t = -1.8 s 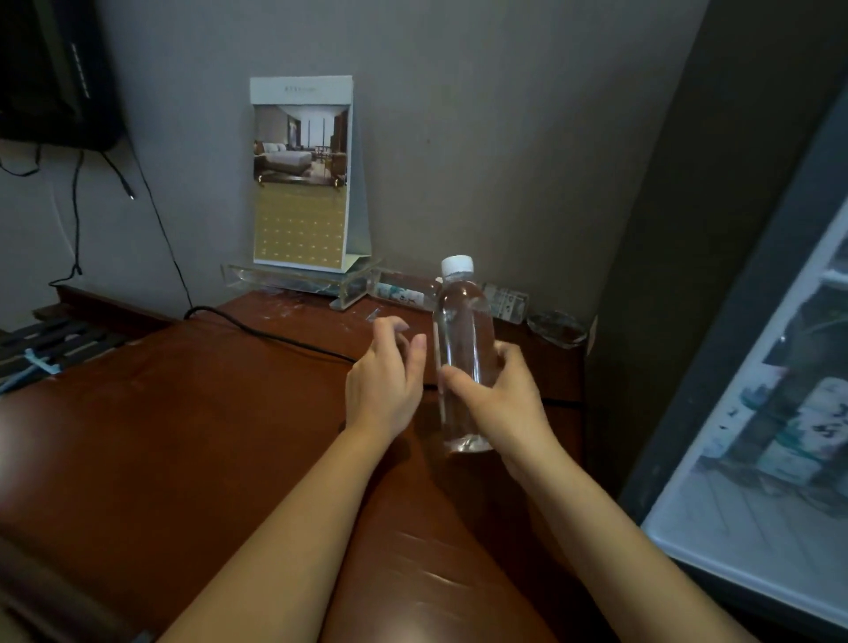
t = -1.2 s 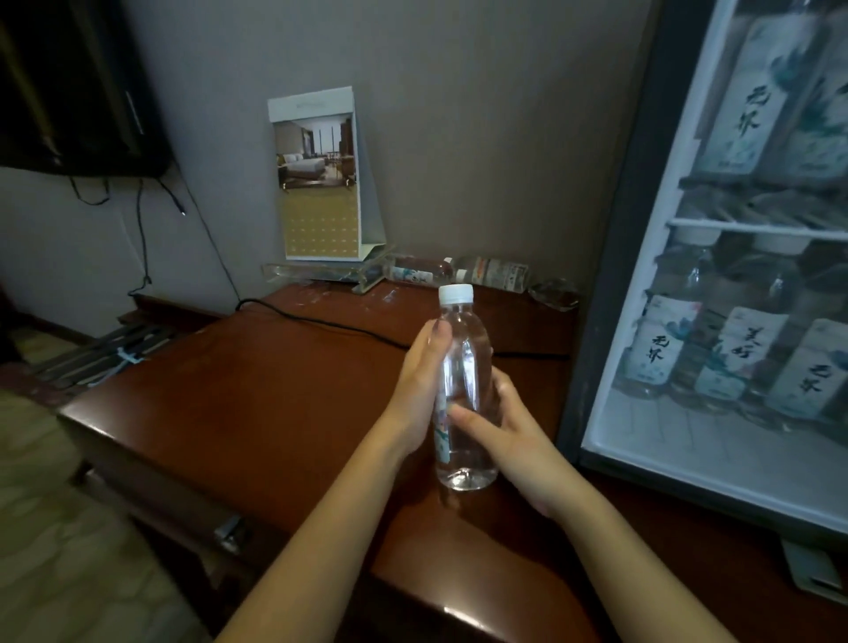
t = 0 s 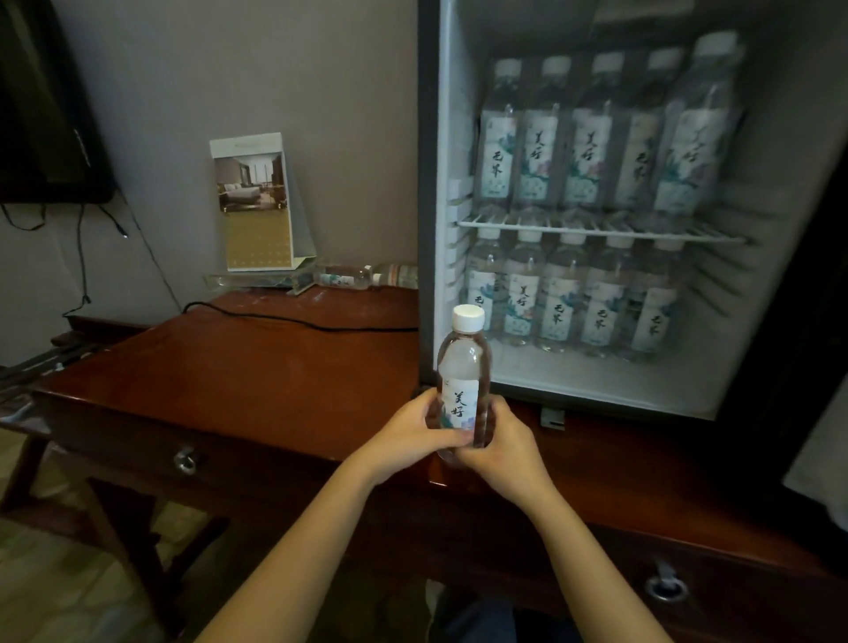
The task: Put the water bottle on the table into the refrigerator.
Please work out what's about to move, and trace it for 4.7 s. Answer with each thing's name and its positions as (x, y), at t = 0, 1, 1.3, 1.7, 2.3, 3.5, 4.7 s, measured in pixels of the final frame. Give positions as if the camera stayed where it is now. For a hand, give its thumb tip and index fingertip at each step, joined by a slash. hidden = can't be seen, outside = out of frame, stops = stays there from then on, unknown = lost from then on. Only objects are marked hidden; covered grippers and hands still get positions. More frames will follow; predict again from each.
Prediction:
clear water bottle with white cap: (464, 384) (615, 146) (631, 146) (626, 143) (628, 142) (635, 147) (635, 147)
left hand: (476, 438)/(470, 396) (632, 185)/(605, 168) (640, 176)/(625, 163) (636, 177)/(612, 164) (634, 184)/(596, 169) (298, 314)/(299, 304) (315, 297)/(315, 289)
right hand: (440, 452)/(465, 401) (596, 208)/(621, 166) (608, 195)/(632, 157) (620, 190)/(644, 170) (631, 211)/(635, 197) (362, 328)/(348, 330) (364, 290)/(370, 278)

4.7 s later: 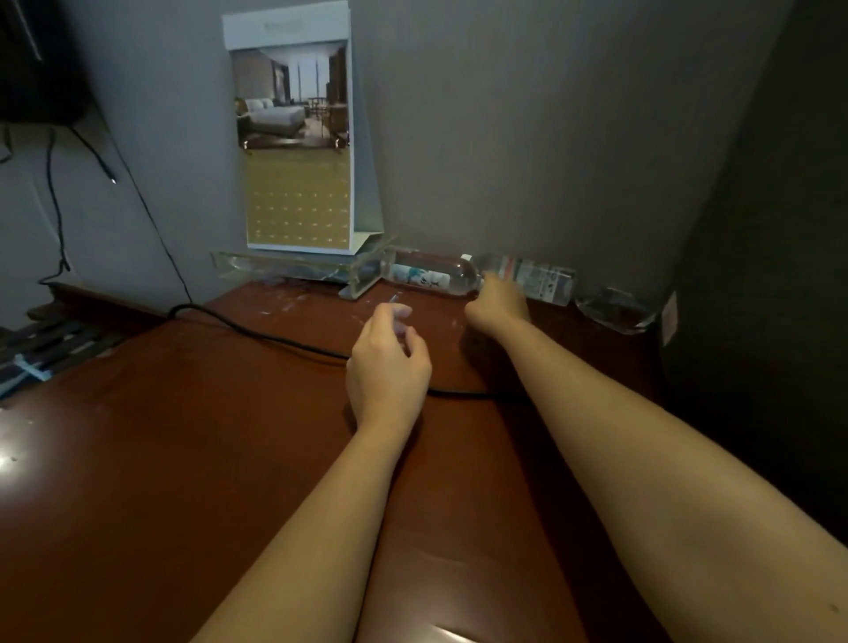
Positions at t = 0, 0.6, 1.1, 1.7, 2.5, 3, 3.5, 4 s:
clear water bottle with white cap: (429, 273) (427, 276) (421, 270) (453, 336) (491, 438) outside outside hidden
left hand: (406, 327)/(407, 309) (413, 328)/(415, 311) (415, 329)/(412, 309) (483, 366)/(422, 288) (534, 462)/(481, 371) outside/(661, 603) unknown
right hand: (475, 305)/(481, 281) (475, 290)/(480, 274) (448, 265)/(461, 249) (437, 228)/(455, 200) (485, 292)/(509, 260) outside unknown

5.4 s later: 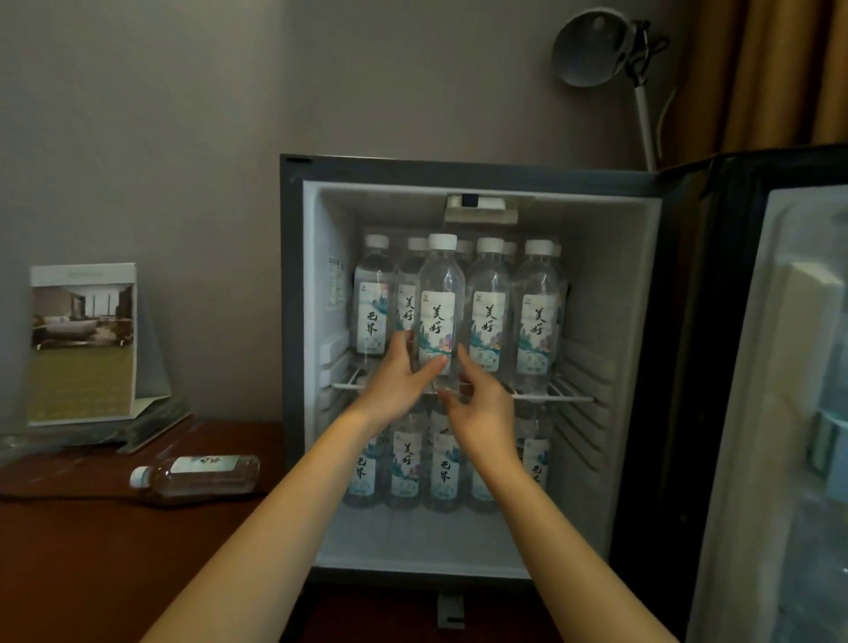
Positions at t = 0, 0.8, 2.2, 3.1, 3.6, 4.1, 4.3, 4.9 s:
clear water bottle with white cap: (197, 475) (197, 475) (197, 475) (184, 482) (163, 485) (182, 521) (187, 549) (293, 543)
left hand: (447, 355)/(427, 332) (448, 361)/(415, 338) (142, 509)/(146, 490) (157, 509)/(136, 498) (176, 500)/(154, 476) (192, 570)/(204, 510) (190, 581)/(206, 543) (291, 543)/(310, 524)
right hand: (442, 388)/(461, 341) (447, 410)/(453, 347) (192, 491)/(182, 485) (192, 505)/(224, 452) (159, 519)/(207, 489) (141, 605)/(205, 542) (146, 639)/(204, 571) (260, 619)/(302, 555)

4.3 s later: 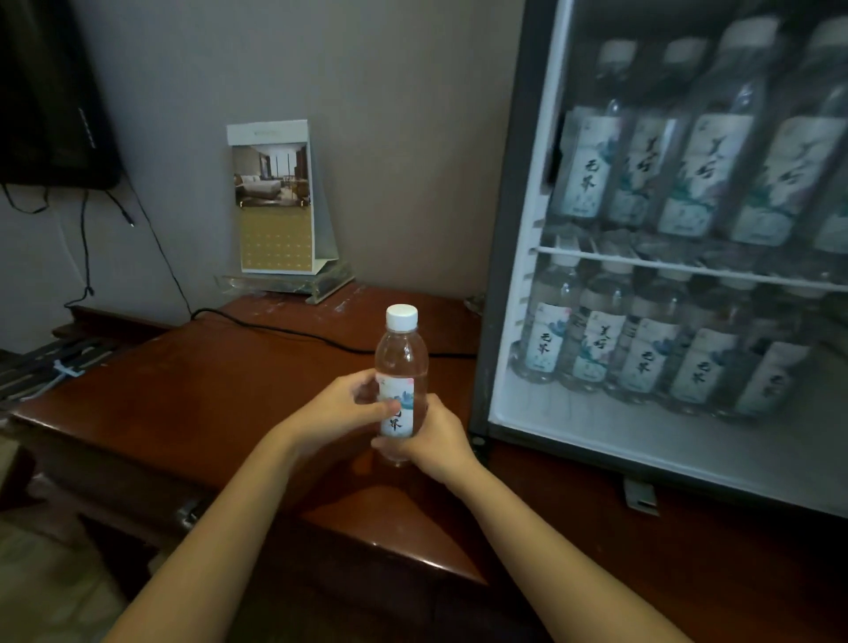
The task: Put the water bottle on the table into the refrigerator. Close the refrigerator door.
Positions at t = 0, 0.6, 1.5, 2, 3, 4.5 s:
clear water bottle with white cap: (400, 384) (515, 397) (639, 148) (644, 148) (644, 144) hidden
left hand: (399, 411)/(408, 383) (509, 399)/(517, 385) (616, 135)/(596, 138) (607, 192)/(590, 167) (675, 254)/(667, 188) unknown
right hand: (369, 445)/(401, 405) (472, 455)/(501, 411) (588, 211)/(641, 162) (618, 221)/(653, 194) (759, 222)/(734, 222) unknown

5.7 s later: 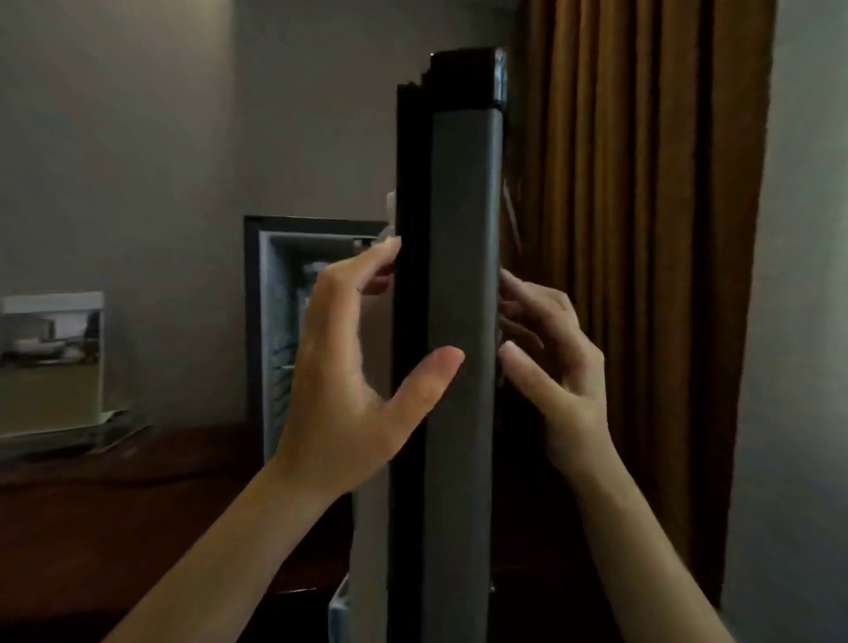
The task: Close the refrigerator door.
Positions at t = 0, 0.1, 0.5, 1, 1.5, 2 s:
gray mini fridge door: (437, 365) (399, 369) (357, 374) (380, 359) (376, 359) (383, 361)
left hand: (459, 336)/(403, 243) (389, 353)/(329, 250) (243, 349)/(197, 305) (248, 356)/(229, 338) (248, 353)/(235, 344) (240, 369)/(240, 376)
right hand: (497, 344)/(494, 275) (433, 356)/(433, 301) (306, 379)/(297, 336) (263, 404)/(271, 341) (271, 413)/(268, 337) (274, 408)/(275, 345)

